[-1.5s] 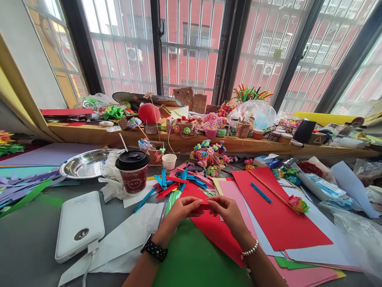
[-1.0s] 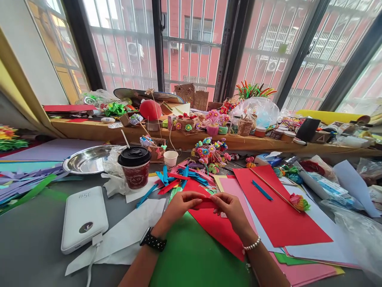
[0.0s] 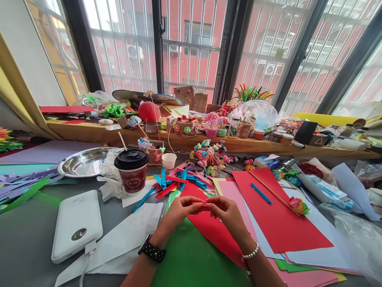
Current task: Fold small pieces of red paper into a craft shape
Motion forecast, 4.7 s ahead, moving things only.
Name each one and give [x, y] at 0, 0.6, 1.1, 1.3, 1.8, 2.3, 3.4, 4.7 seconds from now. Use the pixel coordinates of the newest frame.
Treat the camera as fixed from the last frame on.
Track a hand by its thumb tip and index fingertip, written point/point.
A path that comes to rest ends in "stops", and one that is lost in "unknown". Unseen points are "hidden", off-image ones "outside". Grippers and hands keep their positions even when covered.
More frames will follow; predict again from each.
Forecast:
small folded red paper: [204, 206] [205, 205] [205, 204] [205, 204] [206, 208] [206, 209] [204, 208] [198, 201]
left hand: [203, 204]/[205, 203] [204, 202]/[205, 201] [201, 199]/[202, 200] [201, 199]/[202, 200] [204, 204]/[203, 207] [204, 203]/[201, 210] [205, 206]/[204, 208] [203, 202]/[195, 190]
right hand: [210, 203]/[206, 202] [211, 200]/[208, 199] [212, 199]/[210, 206] [213, 198]/[211, 207] [210, 201]/[209, 208] [211, 198]/[213, 213] [207, 204]/[208, 213] [203, 209]/[203, 220]

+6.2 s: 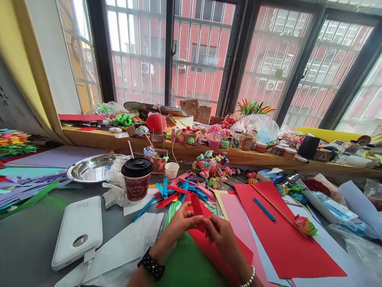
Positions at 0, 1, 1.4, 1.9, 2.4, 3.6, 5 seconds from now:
small folded red paper: [198, 210] [207, 215] [205, 215] [204, 215] [204, 217] [203, 220] [204, 221]
left hand: [204, 215]/[199, 204] [207, 216]/[199, 203] [203, 212]/[195, 199] [202, 214]/[197, 200] [199, 218]/[199, 203] [202, 223]/[202, 213] [202, 222]/[202, 220]
right hand: [205, 217]/[205, 232] [213, 211]/[214, 222] [212, 213]/[212, 223] [213, 215]/[210, 215] [215, 216]/[210, 216] [210, 218]/[207, 224] [209, 221]/[208, 221]

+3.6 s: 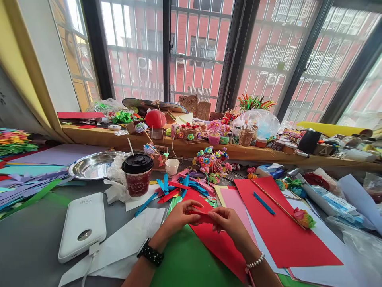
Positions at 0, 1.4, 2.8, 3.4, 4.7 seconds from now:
left hand: [203, 219]/[202, 209] [202, 217]/[203, 215] [203, 211]/[205, 219] stops

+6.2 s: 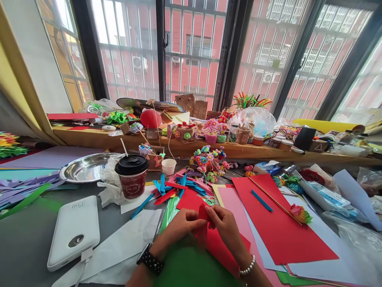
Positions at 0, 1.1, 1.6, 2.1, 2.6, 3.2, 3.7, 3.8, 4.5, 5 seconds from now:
small folded red paper: [203, 219] [200, 215] [200, 217] [200, 217] [201, 217] [202, 215] [201, 216] [203, 217] [203, 212] [204, 210]
left hand: [207, 220]/[205, 227] [199, 216]/[198, 215] [200, 213]/[198, 218] [200, 214]/[198, 218] [200, 216]/[200, 217] [201, 214]/[201, 215] [200, 215]/[203, 216] [201, 216]/[203, 216] [202, 220]/[205, 216] [201, 218]/[204, 212]
right hand: [208, 207]/[207, 220] [204, 213]/[203, 217] [204, 217]/[201, 218] [202, 218]/[199, 219] [204, 216]/[202, 220] [207, 215]/[204, 219] [206, 216]/[206, 221] [206, 215]/[206, 221] [208, 212]/[206, 212] [208, 217]/[208, 216]

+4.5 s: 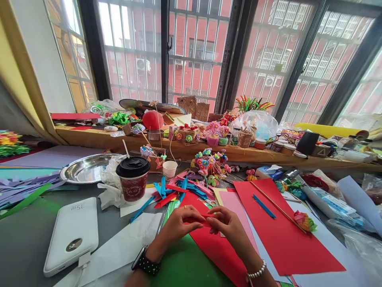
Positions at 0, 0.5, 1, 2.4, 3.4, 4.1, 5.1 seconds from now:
small folded red paper: [205, 218] [206, 215] [205, 216] [205, 220] [202, 222] [203, 223] [200, 225]
left hand: [204, 226]/[207, 222] [203, 223]/[205, 217] [202, 220]/[204, 219] [202, 218]/[200, 216] [202, 218]/[200, 219] [202, 219]/[202, 221] [201, 220]/[199, 224]
right hand: [210, 217]/[208, 217] [210, 223]/[209, 221] [209, 220]/[210, 223] [209, 215]/[210, 225] [207, 218]/[207, 226] [206, 221]/[204, 223] [203, 226]/[203, 228]

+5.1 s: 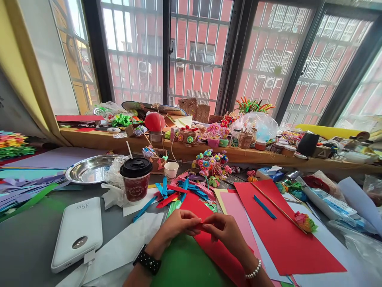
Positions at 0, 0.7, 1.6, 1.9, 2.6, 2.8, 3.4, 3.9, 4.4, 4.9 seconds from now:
small folded red paper: [202, 225] [203, 225] [204, 222] [204, 220] [203, 224] [202, 224] [204, 222] [208, 218] stops
left hand: [202, 219]/[200, 224] [202, 222]/[204, 222] [201, 221]/[204, 217] [200, 221]/[203, 218] [201, 220]/[203, 228] [201, 220]/[203, 228] [202, 221]/[205, 224] [203, 226]/[207, 219] [202, 217]/[204, 216] [202, 217]/[202, 219]
right hand: [204, 225]/[204, 227] [208, 222]/[207, 227] [209, 221]/[207, 222] [211, 220]/[206, 221] [207, 223]/[203, 225] [206, 222]/[203, 227] [209, 220]/[207, 224] [213, 217]/[211, 218] [209, 220]/[209, 220] [211, 216]/[209, 220]

